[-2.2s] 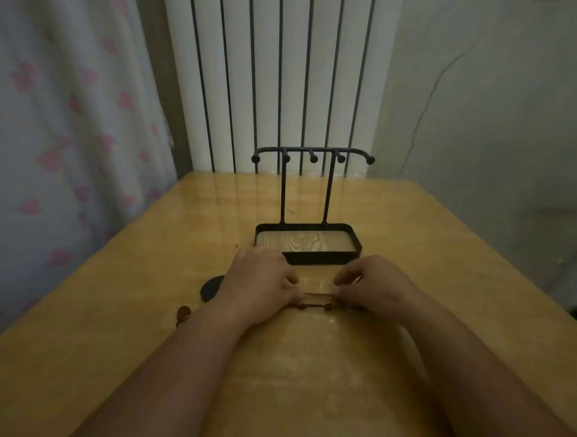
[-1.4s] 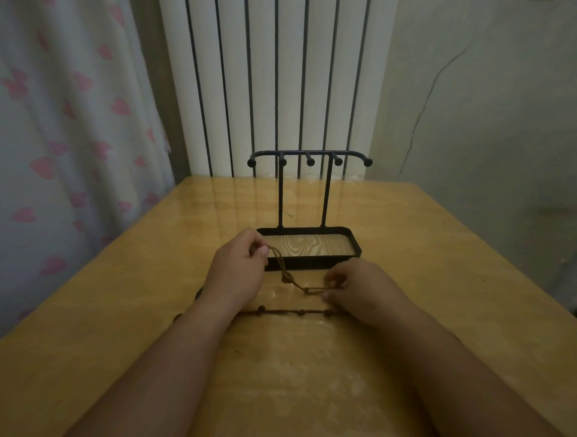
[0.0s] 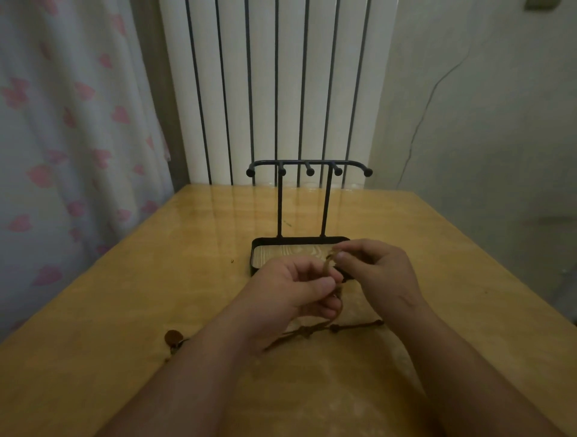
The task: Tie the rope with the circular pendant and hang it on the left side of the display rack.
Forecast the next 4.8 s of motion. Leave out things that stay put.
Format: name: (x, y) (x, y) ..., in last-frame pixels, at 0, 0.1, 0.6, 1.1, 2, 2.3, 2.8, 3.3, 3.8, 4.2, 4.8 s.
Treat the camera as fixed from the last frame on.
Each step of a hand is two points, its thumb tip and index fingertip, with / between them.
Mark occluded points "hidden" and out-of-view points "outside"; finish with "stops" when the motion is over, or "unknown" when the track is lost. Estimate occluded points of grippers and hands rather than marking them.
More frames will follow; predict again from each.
light brown cord necklace with circular pendant: (332, 311) (327, 308) (288, 317) (292, 323) (297, 331) (294, 335) (291, 325) (287, 326) (291, 322) (289, 322) (293, 315)
dark brown beaded cord necklace: (308, 331) (308, 331) (299, 353) (315, 420) stops
left hand: (328, 284)/(340, 283) (322, 276)/(333, 274) (288, 253)/(296, 242) (298, 260)/(303, 255) (292, 258)/(296, 253) (288, 270)/(300, 265) (288, 268)/(295, 264) (289, 267)/(292, 265) (296, 265)/(301, 270) (290, 258)/(299, 272) (293, 260)/(303, 270)
right hand: (335, 253)/(333, 241) (339, 258)/(336, 238) (307, 350)/(299, 347) (311, 335)/(306, 335) (296, 289)/(299, 283) (303, 293)/(302, 283) (304, 275)/(302, 263) (305, 273)/(302, 262) (311, 269)/(312, 259) (303, 267)/(299, 261) (315, 265)/(316, 263)

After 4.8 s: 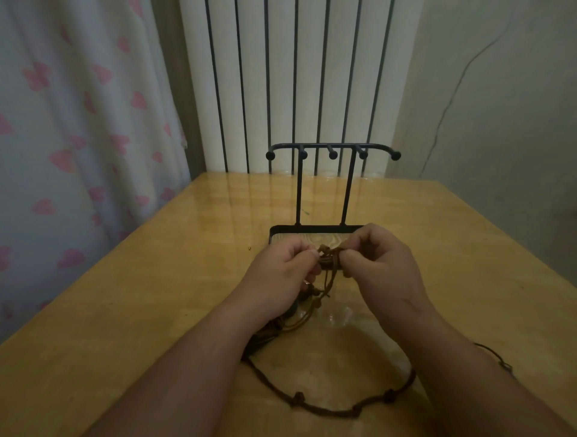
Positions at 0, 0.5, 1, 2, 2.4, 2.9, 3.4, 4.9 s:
light brown cord necklace with circular pendant: (314, 304) (317, 306) (312, 300) (311, 289) (311, 289) (312, 285) (317, 289) (289, 271)
left hand: (314, 247)/(324, 258) (318, 254)/(325, 267) (310, 247)/(315, 251) (308, 254)/(319, 253) (308, 248)/(323, 248) (313, 252)/(317, 244) (314, 259)/(317, 246) (289, 255)/(315, 238)
right hand: (338, 252)/(339, 250) (349, 256)/(348, 249) (342, 248)/(333, 253) (338, 248)/(329, 249) (341, 251)/(328, 245) (347, 248)/(333, 231) (337, 243)/(327, 252) (371, 263)/(366, 233)

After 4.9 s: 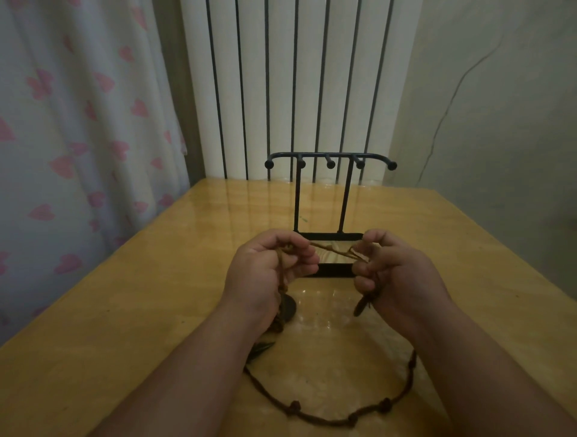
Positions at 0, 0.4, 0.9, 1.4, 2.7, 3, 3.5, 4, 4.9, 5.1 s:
light brown cord necklace with circular pendant: (287, 279) (285, 285) (289, 291) (302, 289) (307, 310) (308, 310) (304, 309) (306, 308) (311, 312) (321, 320)
left hand: (287, 263)/(312, 247) (286, 244)/(298, 239) (302, 248)/(317, 251) (310, 254)/(316, 250) (325, 265)/(328, 269) (326, 269)/(327, 275) (316, 262)/(320, 268) (321, 262)/(323, 269) (311, 265)/(319, 268) (318, 262)/(322, 265)
right hand: (368, 272)/(363, 242) (366, 273)/(350, 248) (360, 244)/(346, 253) (354, 247)/(348, 248) (327, 262)/(321, 271) (324, 265)/(321, 275) (320, 262)/(315, 266) (324, 264)/(324, 270) (331, 259)/(329, 262) (330, 263)/(329, 260)

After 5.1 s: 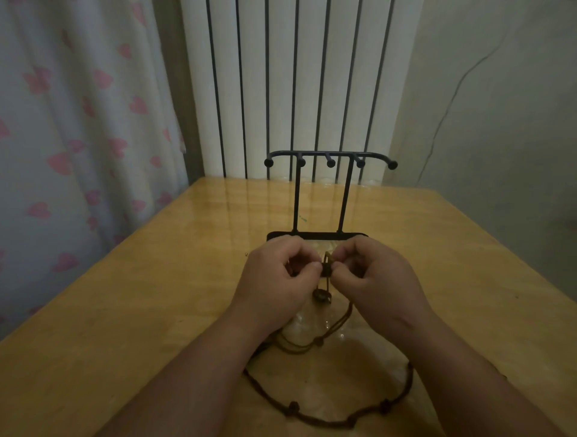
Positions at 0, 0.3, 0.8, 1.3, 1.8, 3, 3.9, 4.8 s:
left hand: (317, 262)/(321, 265) (325, 266)/(326, 265) (324, 270)/(327, 275) (321, 258)/(325, 266) (320, 263)/(320, 272) (320, 267)/(322, 277) stops
right hand: (329, 263)/(328, 260) (326, 268)/(327, 265) (325, 271)/(325, 276) (328, 260)/(319, 268) (322, 270)/(320, 268) (318, 273)/(325, 279) (317, 275)/(324, 280) (316, 271)/(320, 272)

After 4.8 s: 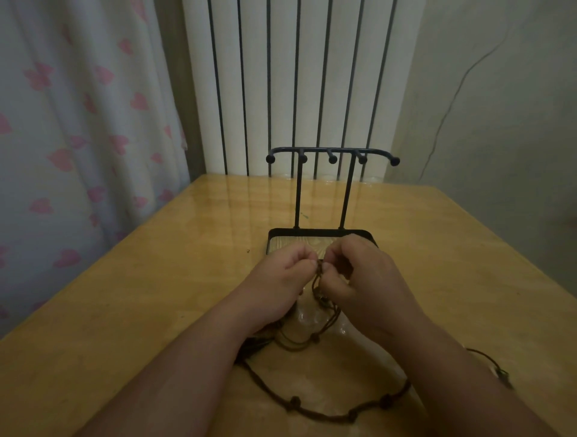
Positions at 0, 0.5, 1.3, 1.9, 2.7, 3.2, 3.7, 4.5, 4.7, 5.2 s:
left hand: (315, 260)/(320, 272) (318, 263)/(319, 274) (321, 254)/(331, 269) (321, 256)/(328, 264) (323, 257)/(330, 271) (320, 257)/(323, 267) (320, 252)/(326, 269) (321, 250)/(332, 260) (313, 249)/(327, 261) (313, 250)/(321, 267)
right hand: (318, 267)/(322, 268) (317, 264)/(322, 267) (325, 260)/(328, 263) (324, 263)/(327, 267) (325, 258)/(323, 265) (326, 262)/(324, 261) (326, 255)/(324, 261) (328, 260)/(330, 264) (330, 254)/(326, 261) (336, 244)/(322, 255)

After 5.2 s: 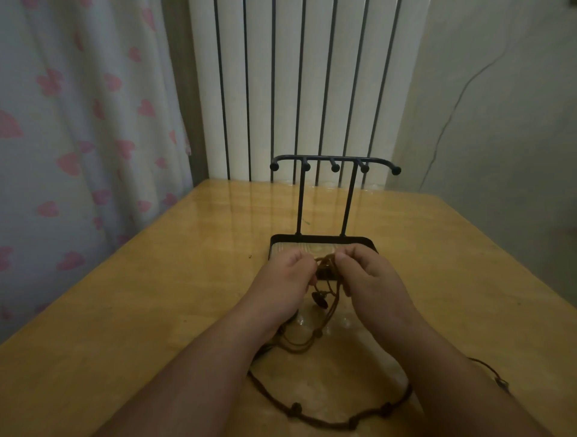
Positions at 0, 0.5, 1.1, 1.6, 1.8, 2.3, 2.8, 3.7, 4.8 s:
left hand: (315, 257)/(323, 274) (321, 262)/(333, 262) (314, 259)/(327, 269) (310, 257)/(316, 258) (308, 261)/(307, 250) (314, 270)/(315, 258) (318, 268)/(326, 247) (305, 263)/(323, 265) (308, 249)/(311, 243)
right hand: (337, 251)/(324, 262) (326, 275)/(319, 267) (338, 275)/(324, 264) (325, 280)/(324, 267) (331, 273)/(331, 263) (350, 269)/(338, 250) (351, 268)/(348, 276) (368, 254)/(368, 252) (357, 256)/(351, 245)

